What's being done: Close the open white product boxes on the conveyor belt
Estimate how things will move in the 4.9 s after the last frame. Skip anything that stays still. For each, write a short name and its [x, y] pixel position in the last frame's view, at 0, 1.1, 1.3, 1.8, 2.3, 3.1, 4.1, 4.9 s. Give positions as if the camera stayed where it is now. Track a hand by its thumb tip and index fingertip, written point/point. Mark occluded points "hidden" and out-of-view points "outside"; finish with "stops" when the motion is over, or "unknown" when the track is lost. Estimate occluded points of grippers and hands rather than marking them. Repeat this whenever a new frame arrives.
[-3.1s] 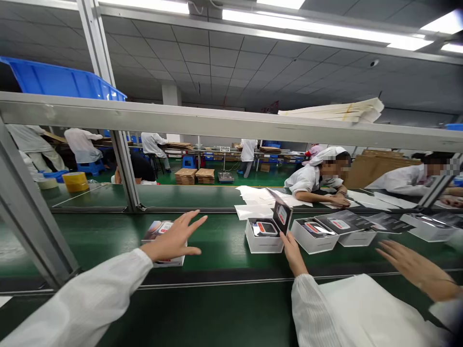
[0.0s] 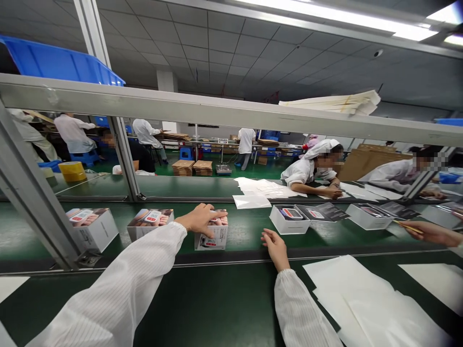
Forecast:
white product box: [211, 232] [178, 230] stops
white product box: [290, 219] [290, 219] [290, 219] [290, 219] [249, 220] [219, 228] [167, 219] [167, 219]
left hand: [214, 239]/[227, 212] [259, 317]/[266, 290] [257, 316]/[267, 291] [262, 310]/[267, 292] [237, 260]/[243, 245] [220, 238]/[230, 212] [215, 289]/[225, 272] [214, 290]/[225, 273]
right hand: [264, 233]/[263, 229] [263, 237]/[261, 236] [263, 238]/[261, 236] [278, 222]/[280, 224] [263, 220]/[264, 212] unknown

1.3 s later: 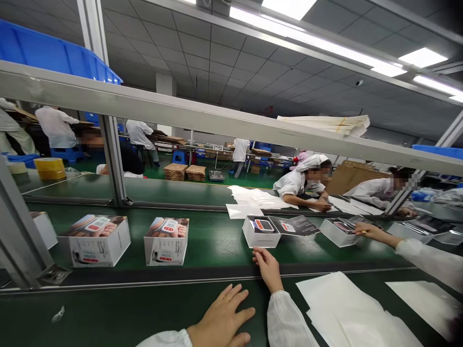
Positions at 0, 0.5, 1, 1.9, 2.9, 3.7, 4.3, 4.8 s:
white product box: [261, 231] [261, 231] [242, 232] [213, 243] [157, 235] stops
left hand: [247, 343]/[259, 312] [253, 335]/[259, 314] [228, 277]/[235, 260] [211, 251]/[223, 223] [202, 311]/[215, 290] stops
right hand: [256, 252]/[253, 249] [271, 234]/[272, 236] [256, 232]/[257, 224] unknown

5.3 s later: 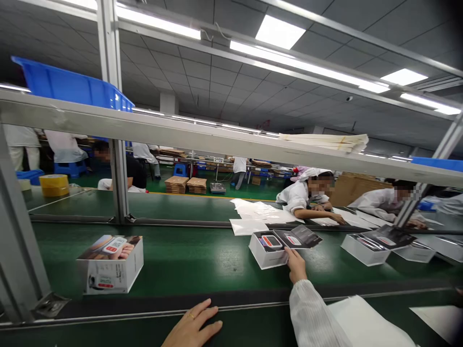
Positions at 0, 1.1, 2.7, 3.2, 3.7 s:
white product box: hidden [237, 264] [131, 272] stops
left hand: outside/[224, 324] [231, 271]/[243, 235] [205, 288]/[213, 252] [216, 287]/[220, 279] outside/[239, 335]

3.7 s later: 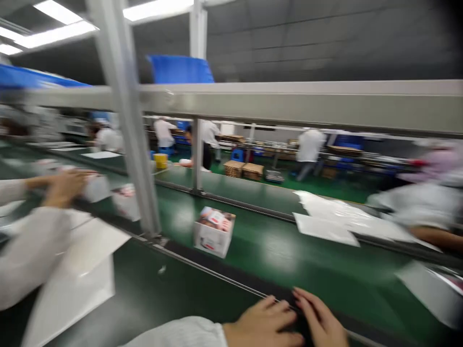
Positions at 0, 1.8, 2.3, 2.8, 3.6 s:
white product box: [434, 289] [434, 289] [381, 270] [348, 258] [312, 271]

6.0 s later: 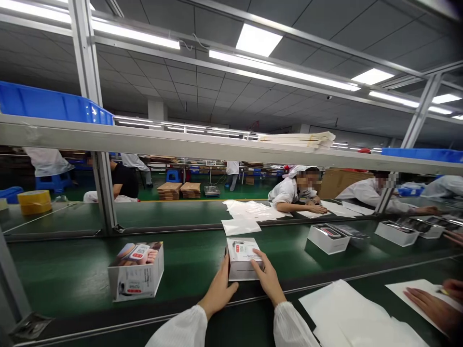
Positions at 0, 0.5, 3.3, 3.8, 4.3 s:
white product box: [244, 258] [219, 267] [137, 264] stops
white product box: [328, 238] [328, 238] [328, 238] [328, 238] [261, 243]
left hand: [234, 285]/[230, 252] [220, 276]/[232, 239] unknown
right hand: [254, 259]/[254, 250] [240, 255]/[241, 250] [236, 268]/[230, 268] [248, 260]/[243, 259] [285, 240]/[285, 238]

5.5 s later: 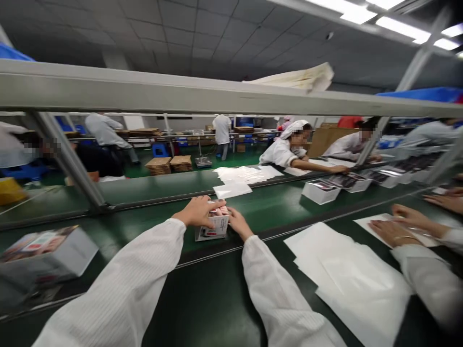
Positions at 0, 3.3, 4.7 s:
white product box: [212, 224] [126, 240] [126, 240]
left hand: [215, 227]/[224, 202] [235, 304]/[240, 275] [233, 303]/[239, 274]
right hand: [223, 215]/[222, 211] [230, 240]/[224, 239] unknown

